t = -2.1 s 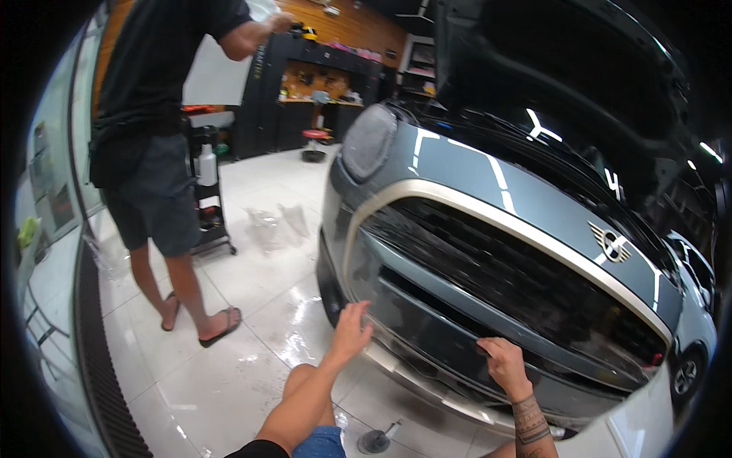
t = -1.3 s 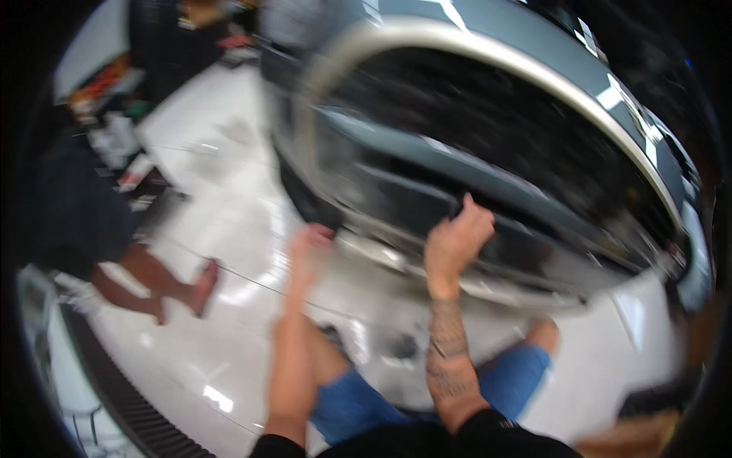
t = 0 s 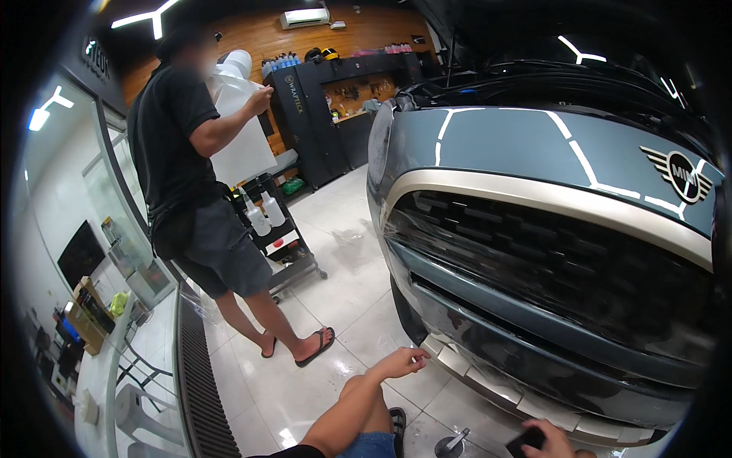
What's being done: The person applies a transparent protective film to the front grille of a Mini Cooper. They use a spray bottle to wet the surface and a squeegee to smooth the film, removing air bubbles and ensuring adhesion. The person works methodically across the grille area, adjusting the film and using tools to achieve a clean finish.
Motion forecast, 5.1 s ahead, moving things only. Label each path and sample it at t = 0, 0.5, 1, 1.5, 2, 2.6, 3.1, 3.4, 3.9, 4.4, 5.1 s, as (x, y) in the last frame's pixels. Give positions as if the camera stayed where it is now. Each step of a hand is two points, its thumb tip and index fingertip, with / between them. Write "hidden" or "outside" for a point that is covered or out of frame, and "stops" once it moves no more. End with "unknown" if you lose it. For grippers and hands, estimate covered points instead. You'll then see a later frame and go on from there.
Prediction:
black squeegee: (526, 441) (551, 455) outside hidden hidden outside stops
transparent protective film sheet: (234, 94) (234, 94) (234, 94) (191, 167) (159, 202) (151, 214) (172, 202) (196, 179) (237, 179) (266, 215) (269, 229)
white backing sheet: (240, 140) (240, 140) (240, 140) (223, 196) (212, 249) (216, 271) (213, 268) (229, 263) (253, 282) (255, 319) (319, 366)
left hand: (424, 365)/(428, 358) (276, 234)/(280, 221) (208, 172)/(204, 164) (179, 197)/(177, 187) (140, 218)/(150, 216) (155, 217)/(157, 212) (168, 225)/(163, 227) (183, 248)/(175, 249) (238, 329)/(232, 330) (271, 388)/(268, 388) (321, 435)/(322, 434)
right hand: (520, 449)/(527, 426) outside outside/(616, 450) (408, 406)/(403, 380) (134, 188)/(145, 179) (143, 200)/(157, 180) (169, 173)/(184, 168) (190, 134)/(205, 136) (228, 94)/(249, 91) (256, 75)/(276, 70) (218, 73)/(232, 84)

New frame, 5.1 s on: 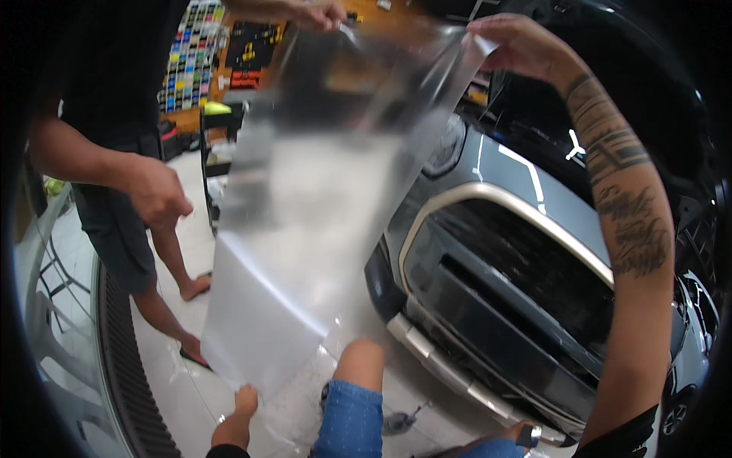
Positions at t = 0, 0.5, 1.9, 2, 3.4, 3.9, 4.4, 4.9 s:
transparent protective film sheet: (332, 160) (330, 163) (314, 144) (308, 153) (329, 151) (309, 134) (258, 156) (273, 103)
white backing sheet: (261, 318) (258, 335) (284, 272) (282, 276) (252, 379) (256, 415) stops
left hand: (254, 396)/(254, 395) (255, 420)/(253, 417) (291, 310)/(283, 284) (282, 311)/(274, 285) (269, 426)/(267, 423) outside/(259, 450) (299, 359)/(297, 343) (275, 148)/(253, 119)
right hand: (475, 28)/(468, 42) (452, 33)/(457, 45) (380, 5)/(372, 21) (376, 8)/(368, 23) outside/(357, 8) (352, 1)/(342, 16) (357, 13)/(351, 28) (494, 244)/(495, 219)

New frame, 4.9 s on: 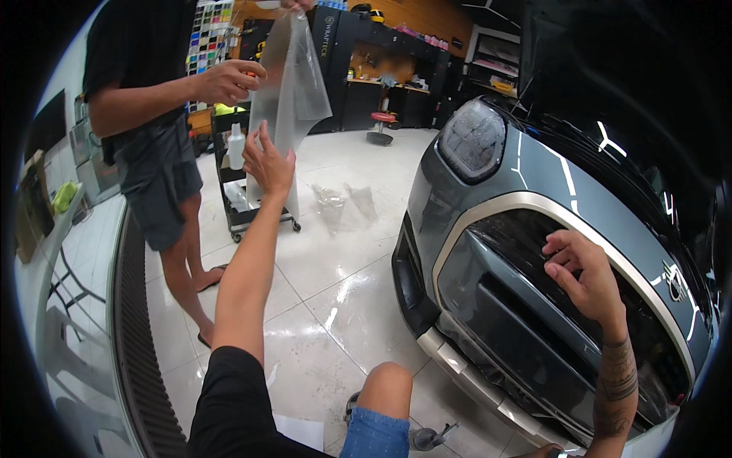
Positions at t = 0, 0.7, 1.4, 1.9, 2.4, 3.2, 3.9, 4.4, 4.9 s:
black squeegee: (556, 453) outside outside (606, 425) (618, 432) (631, 448) (633, 439) (634, 434) (635, 427)
transparent protective film sheet: (286, 103) (281, 120) (331, 140) (406, 176) hidden hidden hidden hidden hidden
left hand: (292, 153)/(263, 123) (307, 69)/(296, 68) unknown
right hand: (550, 272)/(551, 243) (553, 354)/(558, 336) outside (599, 424)/(612, 416) (613, 426)/(612, 427) (634, 446)/(635, 445) (639, 436)/(639, 434) (642, 431)/(640, 430) (643, 427)/(641, 427)

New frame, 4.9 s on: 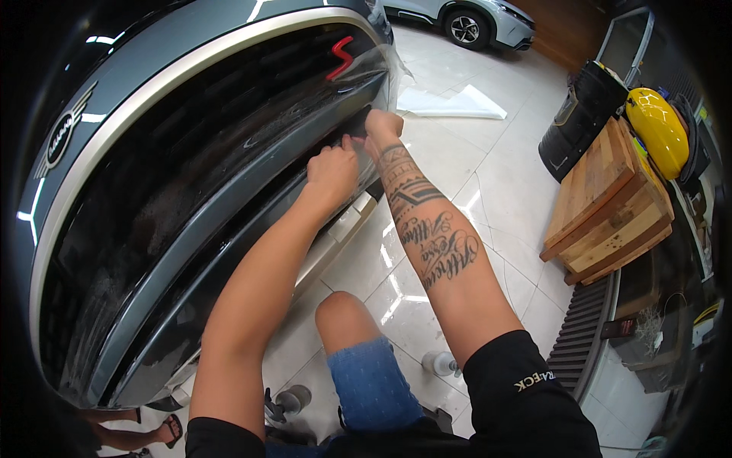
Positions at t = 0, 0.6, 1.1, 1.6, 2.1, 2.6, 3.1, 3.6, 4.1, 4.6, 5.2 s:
black squeegee: (360, 127) (397, 131) (366, 130) (363, 131) (361, 124) (359, 141) (350, 144) (330, 155) (331, 170) (312, 178) (306, 181)
left hand: (342, 169)/(341, 135) (340, 160)/(345, 131) (336, 163)/(341, 134) (338, 176)/(339, 135) (310, 225)/(297, 169) (299, 219)/(300, 168) (300, 217)/(301, 168) (307, 224)/(302, 172) (292, 241)/(290, 225) (292, 242)/(289, 233) (311, 286)/(307, 268)
right hand: (369, 115)/(370, 115) (393, 139)/(385, 129) (381, 141)/(362, 134) (371, 133)/(352, 129) (366, 130)/(352, 127) (367, 141)/(345, 140) (358, 145)/(338, 141) (342, 154)/(323, 151) (344, 166)/(321, 165) (327, 174)/(301, 172) (311, 179)/(292, 179)

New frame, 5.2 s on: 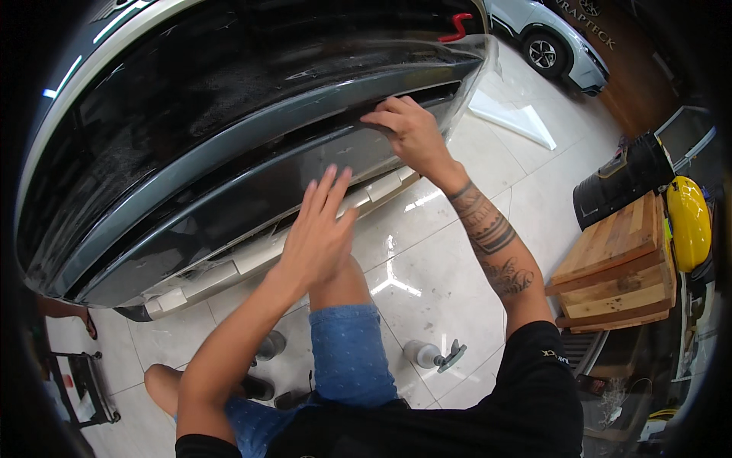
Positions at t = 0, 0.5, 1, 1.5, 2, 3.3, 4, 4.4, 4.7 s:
black squeegee: (376, 126) (356, 140) (305, 149) (280, 156) (285, 174) (387, 107) (215, 272) (206, 278) (208, 285)
left hand: (340, 233)/(345, 213) (238, 314)/(240, 303) (206, 322)/(207, 315) (196, 318)/(195, 309) (189, 321)/(188, 311) (226, 244)/(219, 187) (216, 285)/(201, 252) (208, 291)/(189, 274) (214, 295)/(199, 272)
right hand: (382, 126)/(363, 119) (367, 134)/(345, 128) (321, 152)/(301, 145) (302, 160)/(282, 153) (299, 172)/(270, 166) (389, 110)/(380, 103) (229, 275)/(207, 267) (219, 290)/(209, 279) (223, 329)/(208, 311)

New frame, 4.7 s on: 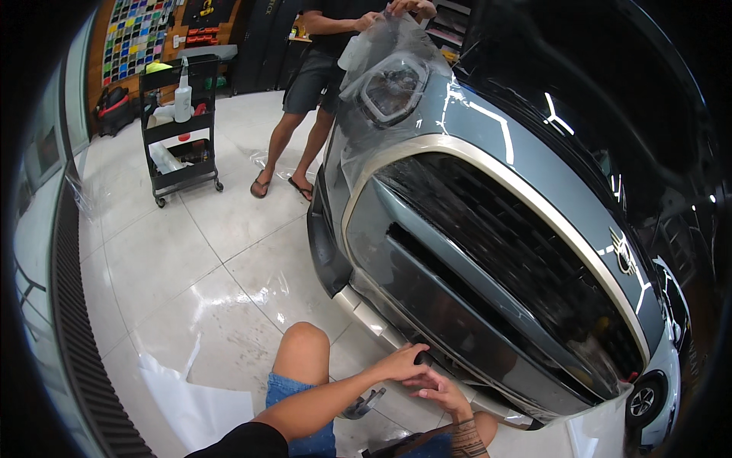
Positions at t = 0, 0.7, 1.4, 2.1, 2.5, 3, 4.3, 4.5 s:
black squeegee: (424, 358) (483, 384) (495, 387) (524, 376) (539, 372) (528, 372) (496, 348) (500, 346)
left hand: (425, 369)/(426, 345) (468, 368)/(485, 335) (392, 151)/(399, 136) (451, 336)/(469, 327) (447, 334)/(466, 326) (450, 334)/(466, 325) (429, 320)/(443, 311) (425, 319)/(439, 310)
right hand: (417, 392)/(411, 369) (491, 382)/(488, 370) (490, 388)/(493, 379) (525, 384)/(527, 365) (542, 382)/(542, 367) (531, 386)/(531, 366) (499, 364)/(496, 343) (504, 356)/(502, 340)

